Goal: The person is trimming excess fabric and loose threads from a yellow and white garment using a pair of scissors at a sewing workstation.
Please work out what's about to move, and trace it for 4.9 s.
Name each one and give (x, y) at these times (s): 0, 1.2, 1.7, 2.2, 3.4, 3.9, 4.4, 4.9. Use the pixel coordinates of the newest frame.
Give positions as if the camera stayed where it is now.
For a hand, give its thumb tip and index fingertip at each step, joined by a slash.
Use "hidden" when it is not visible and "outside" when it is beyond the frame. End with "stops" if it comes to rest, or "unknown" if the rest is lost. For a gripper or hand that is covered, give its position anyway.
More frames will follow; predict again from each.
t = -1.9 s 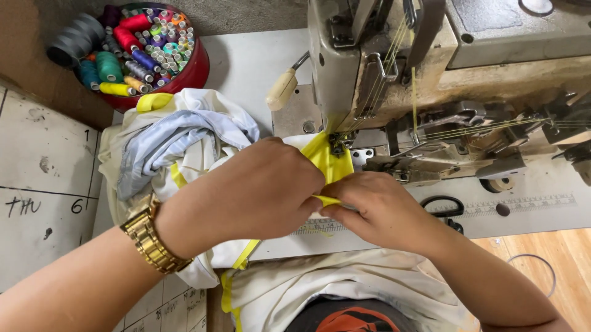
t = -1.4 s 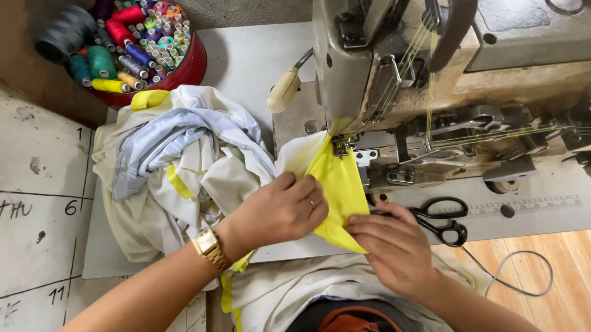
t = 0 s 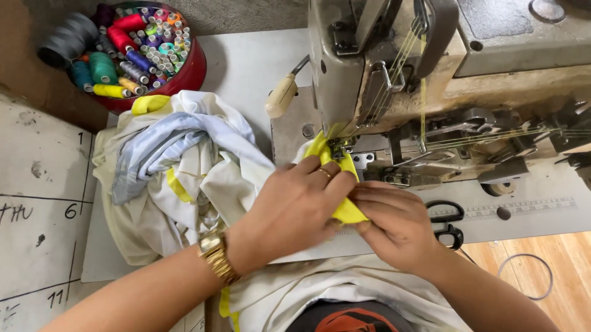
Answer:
white garment with yellow trim: (222, 183) (223, 184) (223, 183) (222, 182) (222, 182) (224, 184) (226, 179) (222, 167)
black-handled scissors: (434, 221) (434, 221) (416, 220) (443, 193) (421, 216) (428, 204) stops
left hand: (348, 216)/(338, 189) (344, 226)/(336, 216) (341, 192)/(342, 189) (336, 195)/(335, 194) (364, 258)/(374, 254) (362, 226)/(361, 224) (316, 184)/(318, 191) (308, 155)/(318, 163)
right hand: (350, 221)/(347, 211) (356, 238)/(350, 234) (371, 229)/(372, 218) (386, 200)/(383, 192) (373, 227)/(388, 227) (367, 214)/(355, 204) (373, 219)/(361, 216) (362, 189)/(355, 187)

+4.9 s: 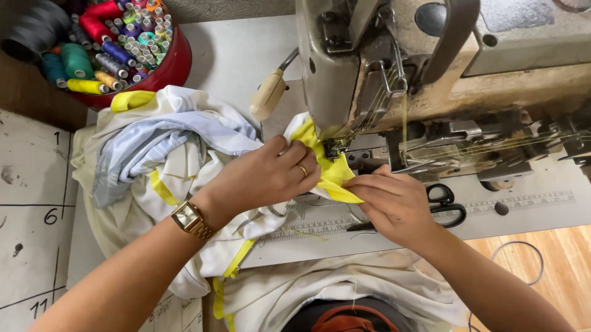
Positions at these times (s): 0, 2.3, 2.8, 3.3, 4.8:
white garment with yellow trim: (208, 171) (203, 170) (198, 163) (182, 153) (193, 189)
black-handled scissors: (420, 214) (420, 214) (420, 214) (420, 214) (379, 224)
left hand: (299, 158)/(309, 167) (301, 158)/(313, 152) (302, 146)/(309, 148) (294, 126)/(298, 143) (268, 201)/(275, 191)

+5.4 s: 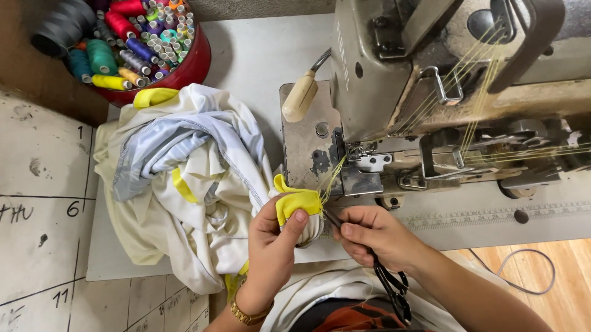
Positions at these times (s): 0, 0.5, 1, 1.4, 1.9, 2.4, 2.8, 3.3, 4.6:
black-handled scissors: (369, 251) (365, 248) (361, 234) (361, 242) (357, 248) (361, 247) (355, 258) (355, 250) (366, 227)
left hand: (302, 211)/(306, 198) (301, 213)/(305, 201) (296, 212)/(304, 206) (287, 211)/(293, 205) (295, 215)/(301, 206) (290, 217)/(296, 205) (295, 220)/(298, 207) (294, 219)/(298, 209) (281, 218)/(295, 205)
right hand: (342, 228)/(339, 238) (334, 223)/(335, 235) (346, 212)/(332, 223) (340, 231)/(343, 235) (326, 226)/(336, 239) (338, 228)/(335, 236) (327, 226)/(332, 234) (323, 220)/(336, 233) (340, 220)/(339, 213)

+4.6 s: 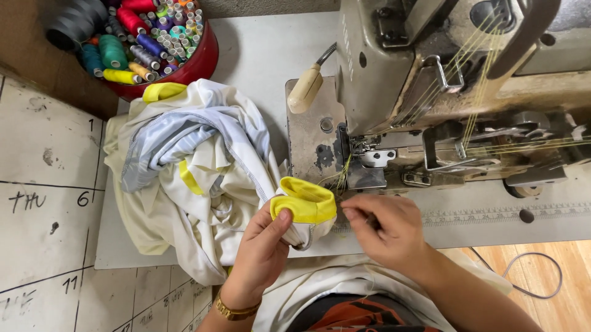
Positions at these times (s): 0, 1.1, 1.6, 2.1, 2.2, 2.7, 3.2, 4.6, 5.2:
white garment with yellow trim: (222, 180) (223, 179) (222, 180) (214, 192) (197, 201) (220, 198) (214, 191) (211, 196) (211, 199)
black-handled scissors: (371, 221) (382, 218) (379, 226) (382, 242) (403, 239) (408, 230) (397, 220) (393, 238) (398, 240)
left hand: (286, 212)/(300, 199) (295, 207)/(308, 196) (302, 219)/(311, 209) (271, 254)/(275, 258) (158, 263)/(145, 239) (251, 226)/(257, 233) (280, 225)/(279, 219) (294, 239)/(291, 243) (297, 246)/(296, 248)
right hand: (345, 214)/(344, 207) (353, 218)/(362, 203) (346, 222)/(348, 197) (338, 253)/(328, 235) (350, 244)/(344, 224) (367, 246)/(361, 240) (453, 229)/(432, 210) (440, 265)/(432, 245) (449, 268)/(438, 245)

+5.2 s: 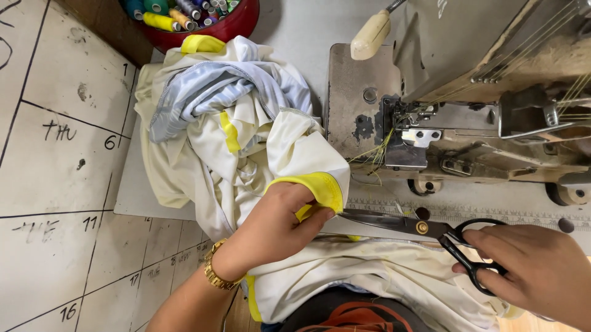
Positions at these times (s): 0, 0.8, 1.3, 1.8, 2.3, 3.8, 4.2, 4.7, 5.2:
black-handled scissors: (425, 228) (429, 233) (431, 233) (417, 233) (405, 228) (407, 227) (407, 227) (405, 225) (400, 227)
left hand: (329, 210)/(328, 212) (328, 218)/(317, 222) (331, 217)/(325, 218) (331, 209)/(327, 194) (320, 206)/(307, 194) (326, 205)/(313, 198) (329, 206)/(316, 204) (330, 208)/(321, 204) (330, 208)/(324, 208)
right hand: (478, 263)/(470, 237) (484, 270)/(477, 242) (482, 271)/(478, 245) (438, 271)/(455, 251) (426, 259)/(444, 248) (422, 256)/(443, 246) (425, 255)/(441, 248) (419, 256)/(437, 247) (414, 260)/(432, 248)

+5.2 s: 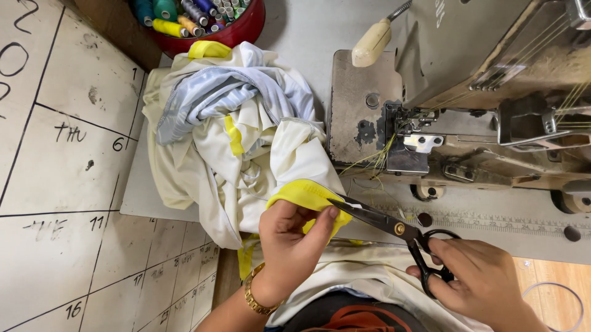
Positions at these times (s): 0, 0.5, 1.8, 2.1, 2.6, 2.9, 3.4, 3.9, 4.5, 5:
black-handled scissors: (403, 230) (402, 227) (395, 226) (396, 229) (391, 227) stops
left hand: (332, 209)/(326, 209) (345, 214)/(328, 207) (347, 213)/(325, 196) (326, 198)/(313, 190) (334, 204)/(320, 201) (341, 208)/(324, 196) (321, 191)/(313, 183) (334, 199)/(321, 192) (342, 206)/(317, 183) (331, 197)/(321, 188)
right hand: (416, 263)/(434, 251) (420, 260)/(431, 251) (408, 261)/(421, 251) (416, 260)/(423, 256) (407, 262)/(417, 253) (399, 265)/(417, 250) (412, 258)/(418, 254) (409, 261)/(415, 253) (422, 262)/(414, 252) (397, 267)/(413, 251)

